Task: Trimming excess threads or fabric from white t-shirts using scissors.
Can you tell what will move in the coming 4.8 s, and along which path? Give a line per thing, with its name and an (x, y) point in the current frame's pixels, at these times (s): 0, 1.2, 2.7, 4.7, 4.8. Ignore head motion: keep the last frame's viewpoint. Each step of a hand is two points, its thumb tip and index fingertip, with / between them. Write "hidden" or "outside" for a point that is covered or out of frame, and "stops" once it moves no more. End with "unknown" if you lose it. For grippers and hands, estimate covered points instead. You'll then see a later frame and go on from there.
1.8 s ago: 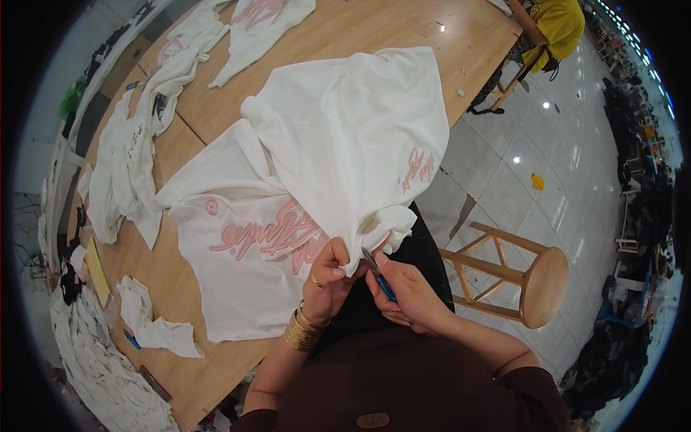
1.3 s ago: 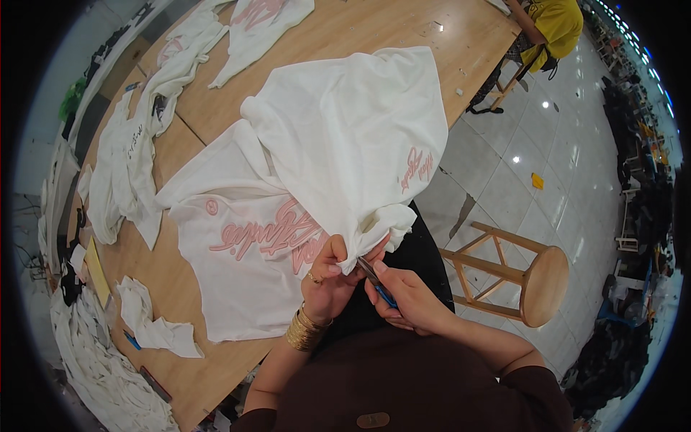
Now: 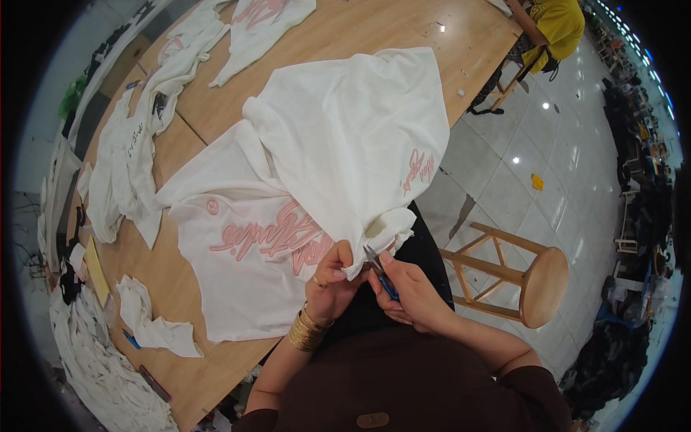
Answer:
blue-handled thread snips: (381, 275) (378, 283) (363, 290) (418, 264) (426, 257)
left hand: (340, 273)/(345, 270) (338, 270)/(343, 266) (375, 275)/(365, 263) (364, 241)/(367, 239) (365, 242)/(369, 241)
right hand: (386, 254)/(378, 292) (384, 264)/(379, 302) (368, 293)/(352, 273) (411, 256)/(409, 242) (411, 247)/(416, 239)

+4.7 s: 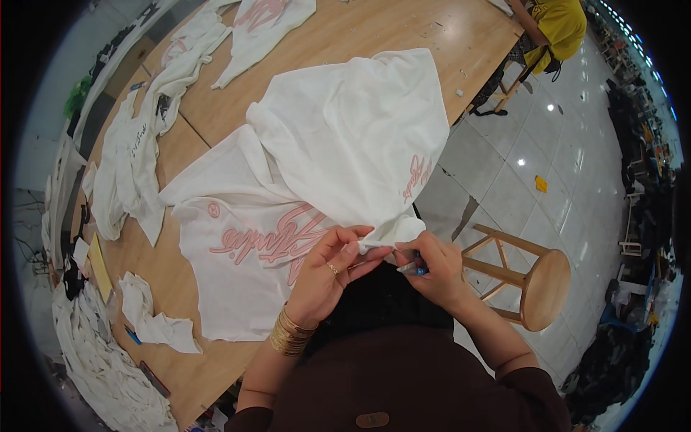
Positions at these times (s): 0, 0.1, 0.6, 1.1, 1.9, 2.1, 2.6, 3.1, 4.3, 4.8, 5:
blue-handled thread snips: (413, 268) (422, 261) (420, 265) (398, 280) (398, 278) (399, 280) (407, 267) (429, 240) (420, 267) (394, 276) (392, 277)
left hand: (358, 244)/(361, 242) (359, 245)/(364, 244) (367, 251)/(368, 253) (365, 255)/(365, 257) (367, 258)/(367, 258) (369, 259)/(369, 260) (371, 261)/(367, 262) (362, 253)/(360, 251) (363, 247)/(366, 246) (359, 255)/(360, 251) (358, 254)/(357, 249)
right hand: (407, 259)/(404, 245) (407, 250)/(411, 243) (413, 265)/(414, 250) (405, 261)/(388, 293) (405, 256)/(386, 290) (404, 257)/(385, 291) (414, 245)/(398, 275) (407, 243)/(416, 226) (410, 267)/(414, 253) (403, 252)/(381, 291) (401, 253)/(382, 291)

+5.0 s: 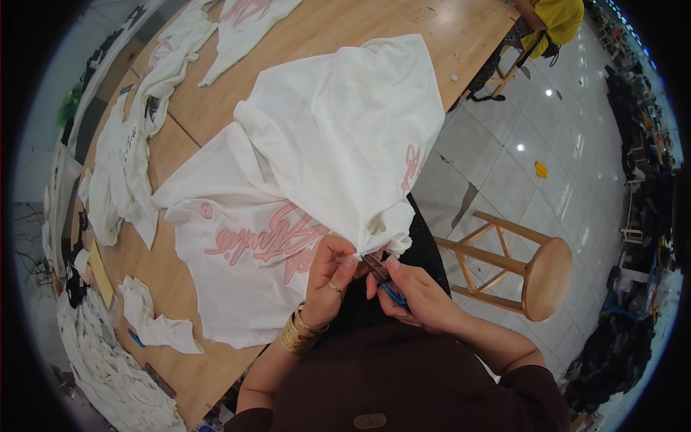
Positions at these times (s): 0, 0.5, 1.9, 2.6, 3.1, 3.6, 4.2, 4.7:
left hand: (350, 257)/(348, 252) (351, 259)/(353, 253) (349, 259)/(352, 251) (353, 260)/(355, 252) (351, 250)/(352, 245) (353, 248)/(354, 243) (346, 246)/(349, 244) (351, 243)/(351, 243)

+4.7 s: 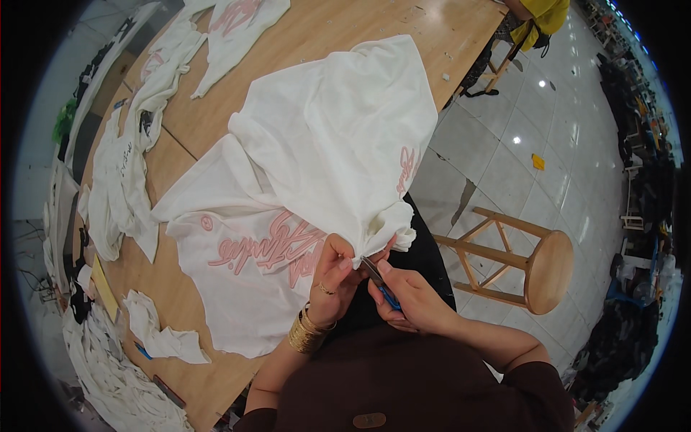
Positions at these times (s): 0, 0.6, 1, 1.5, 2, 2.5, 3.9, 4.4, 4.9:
left hand: (349, 258)/(349, 257) (350, 260)/(350, 259) (351, 262)/(350, 259) (352, 265)/(351, 263) (347, 259)/(347, 258) (348, 261)/(348, 260) (342, 267)/(345, 271) stops

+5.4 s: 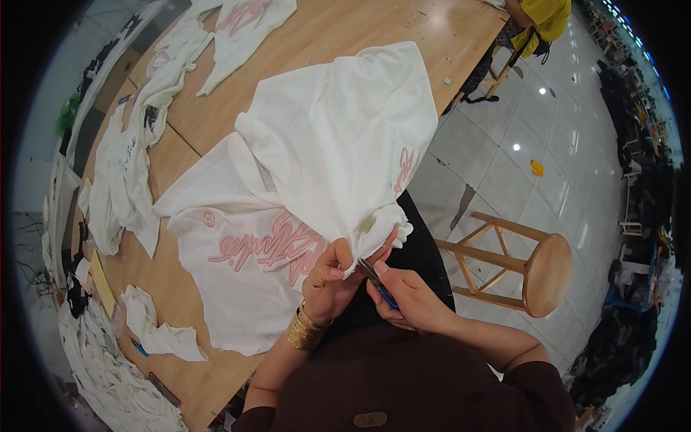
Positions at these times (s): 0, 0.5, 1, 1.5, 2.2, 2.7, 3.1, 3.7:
blue-handled thread snips: (377, 283) (379, 278) (404, 245) (411, 258) (426, 241) (427, 235) (399, 265) (393, 269)
left hand: (341, 269)/(343, 274) (344, 271)/(345, 275) (348, 264)/(346, 265) (370, 247)/(362, 240) (363, 248)/(355, 247) (360, 241)/(362, 244) (358, 245)/(356, 248) (356, 246)/(354, 247)
right hand: (382, 262)/(377, 301) (385, 257)/(378, 295) (391, 246)/(393, 230) (397, 253)/(398, 238) (408, 240)/(415, 227) (410, 237)/(417, 223) (404, 244)/(385, 280) (397, 245)/(383, 289)

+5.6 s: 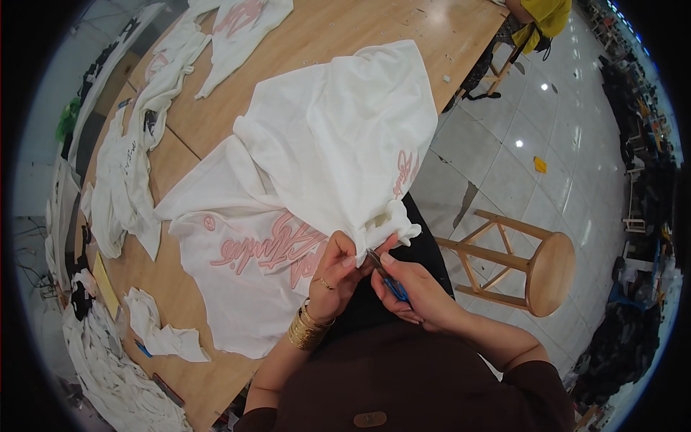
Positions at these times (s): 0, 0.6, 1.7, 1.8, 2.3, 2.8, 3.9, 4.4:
blue-handled thread snips: (387, 278) (386, 278) (379, 281) (380, 279) (400, 255) (397, 254) (427, 260) (421, 275)
left hand: (354, 255)/(352, 257) (344, 254)/(346, 256) (341, 261)/(348, 261) (341, 260)/(349, 261) (344, 250)/(347, 256) (344, 244)/(344, 253) (355, 247)/(349, 244) (339, 233)/(344, 236)
right hand: (388, 254)/(381, 296) (387, 255)/(382, 297) (380, 257)/(379, 299) (379, 257)/(378, 297) (381, 252)/(387, 234) (385, 252)/(394, 236) (412, 243)/(412, 238) (421, 261)/(410, 252)

